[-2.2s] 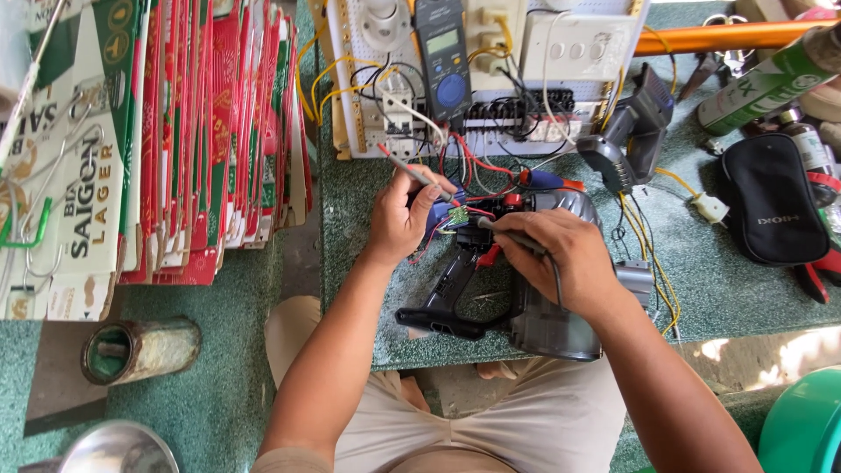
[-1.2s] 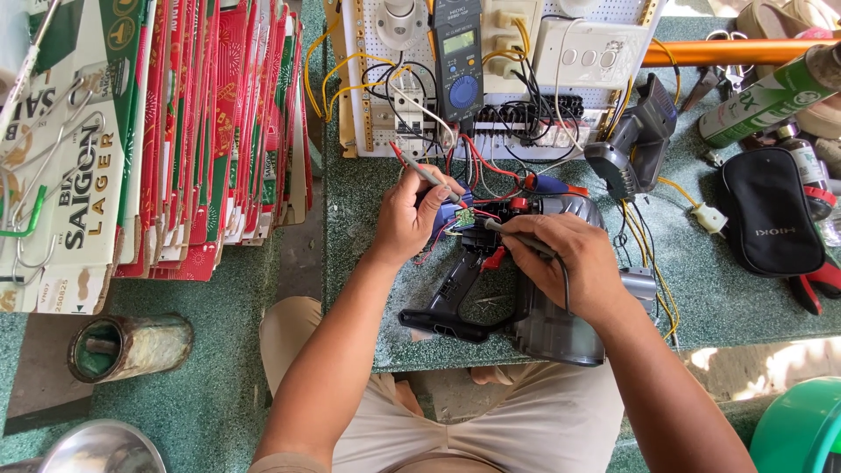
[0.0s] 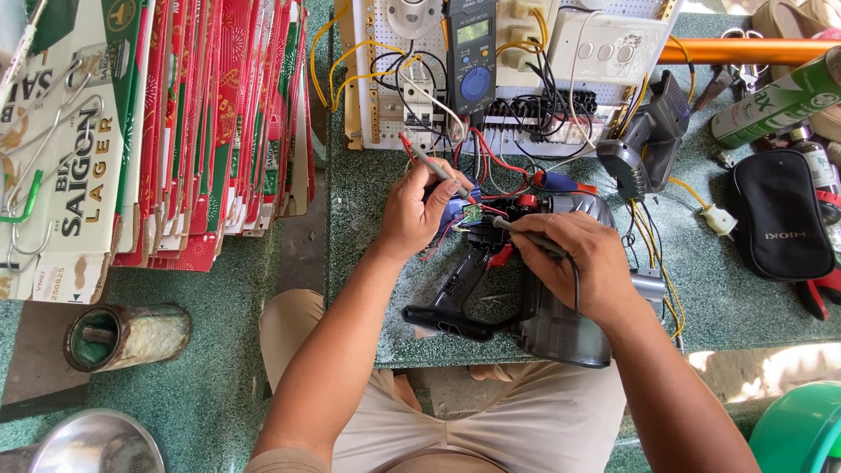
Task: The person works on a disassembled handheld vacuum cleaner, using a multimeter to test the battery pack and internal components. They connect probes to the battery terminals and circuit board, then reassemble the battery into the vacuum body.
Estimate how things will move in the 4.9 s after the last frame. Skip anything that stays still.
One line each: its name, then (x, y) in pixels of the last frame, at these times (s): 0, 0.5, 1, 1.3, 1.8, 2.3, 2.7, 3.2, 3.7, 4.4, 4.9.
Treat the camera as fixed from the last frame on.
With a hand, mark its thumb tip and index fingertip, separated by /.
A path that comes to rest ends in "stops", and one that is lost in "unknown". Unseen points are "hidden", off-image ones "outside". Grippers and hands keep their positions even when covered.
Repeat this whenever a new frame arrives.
clamp multimeter with orange jaw: (473, 50) (473, 50) (473, 50) (473, 50) (473, 50) (468, 34) (456, 31) (459, 33) stops
grey test probe with black lead: (531, 236) (533, 236) (557, 233) (633, 207) (504, 140) (484, 116) (483, 104) hidden hidden hidden hidden
right hand: (514, 234)/(512, 224) (515, 234)/(512, 225) (547, 233)/(547, 222) (651, 205)/(603, 199) (489, 126)/(512, 88) (469, 108)/(499, 86) (462, 98)/(491, 77) (469, 89)/(490, 92) (472, 68)/(482, 102) (476, 96)/(478, 88) (489, 95)/(492, 99)

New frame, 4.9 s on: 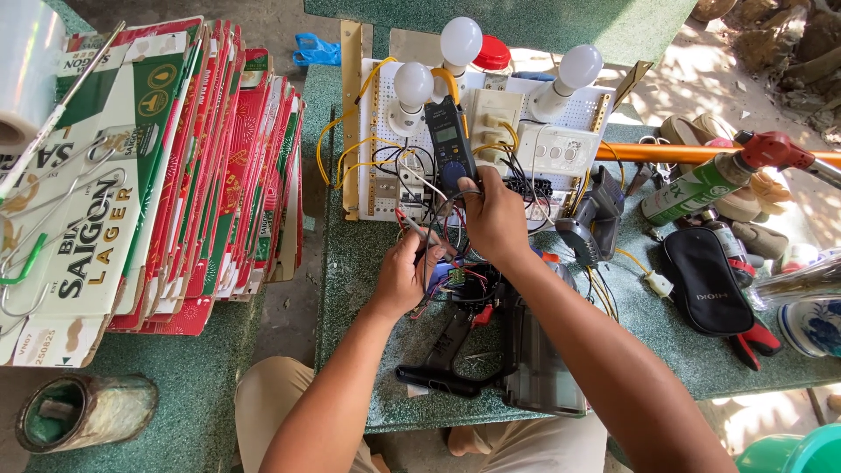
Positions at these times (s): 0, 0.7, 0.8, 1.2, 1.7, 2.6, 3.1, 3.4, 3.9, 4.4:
clamp multimeter with orange jaw: (448, 135) (488, 175) (493, 175) (526, 171) (476, 155) (442, 165) (449, 184) (448, 180) (489, 140) (453, 134)
right hand: (469, 180)/(470, 183) (510, 215)/(497, 168) (504, 195)/(497, 173) (501, 198)/(538, 174) (447, 182)/(502, 155) (448, 170)/(469, 144) (490, 188)/(495, 160) (483, 193)/(475, 188) (480, 190)/(484, 177) (473, 163)/(472, 154)

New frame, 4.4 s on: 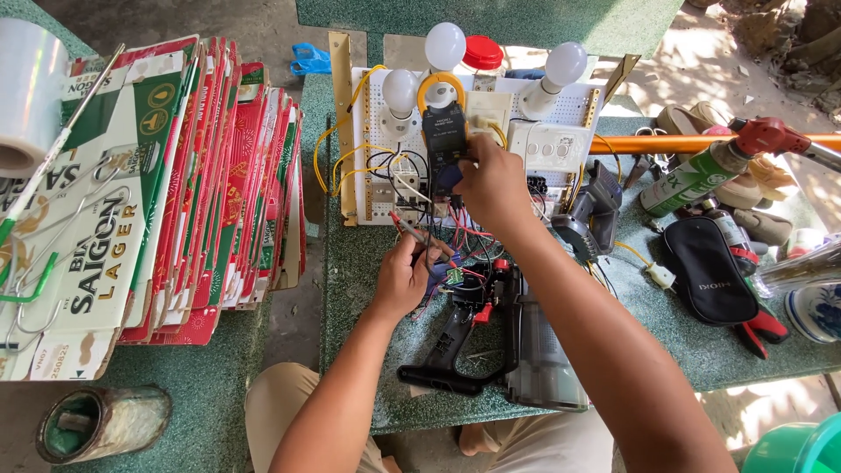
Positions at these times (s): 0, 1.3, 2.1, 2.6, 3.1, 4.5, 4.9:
grey test probe with black lead: hidden (542, 284) (520, 345) (481, 329) (480, 328) (478, 327) (486, 256)
right hand: (466, 161)/(465, 153) (605, 239)/(528, 250) (511, 345)/(518, 329) (481, 320)/(481, 294) (478, 320)/(478, 295) (473, 320)/(475, 292) (502, 258)/(475, 267)

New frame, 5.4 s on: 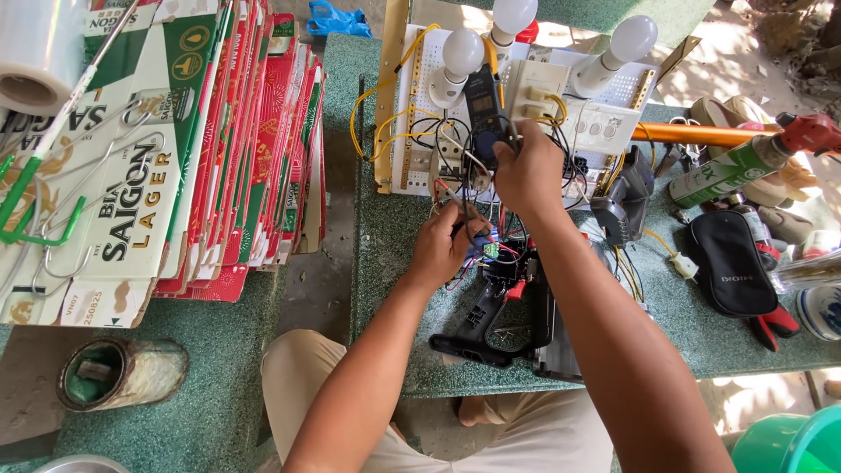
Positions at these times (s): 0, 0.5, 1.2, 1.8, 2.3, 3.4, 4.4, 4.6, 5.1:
clamp multimeter with orange jaw: (485, 105) (497, 107) (490, 121) (496, 129) stops
grey test probe with black lead: (514, 134) (542, 150) (532, 166) (569, 267) (526, 296) (514, 299) stops
right hand: (502, 145)/(509, 130) (518, 153)/(512, 138) (511, 177)/(522, 151) (593, 286)/(560, 266) (519, 321)/(523, 284) (507, 324)/(512, 286) stops

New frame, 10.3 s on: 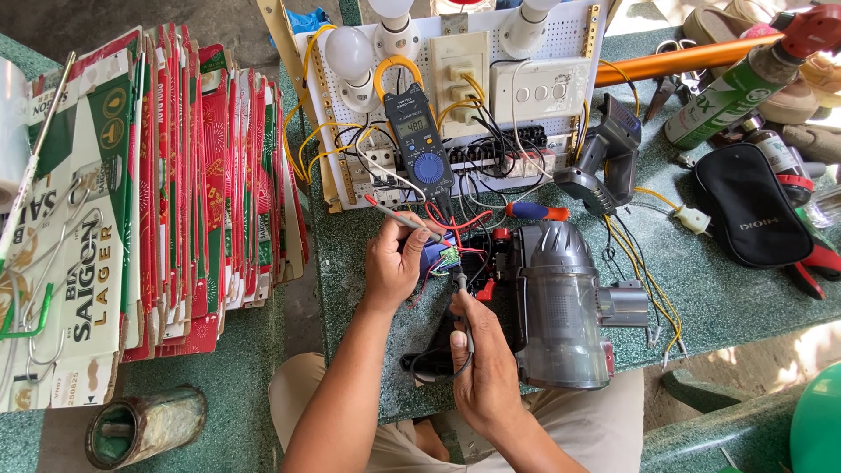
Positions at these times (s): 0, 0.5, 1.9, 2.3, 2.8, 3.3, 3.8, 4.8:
grey test probe with red lead: (407, 221) (410, 225) (452, 258) stops
grey test probe with black lead: (465, 309) (476, 314) (538, 262) (519, 246) stops
left hand: (423, 228)/(427, 229) (429, 232)/(430, 232) (470, 260)/(466, 254) stops
right hand: (460, 336)/(461, 294) (480, 359)/(473, 307) (562, 267)/(539, 257) (522, 231)/(515, 233) (512, 237)/(509, 237) stops

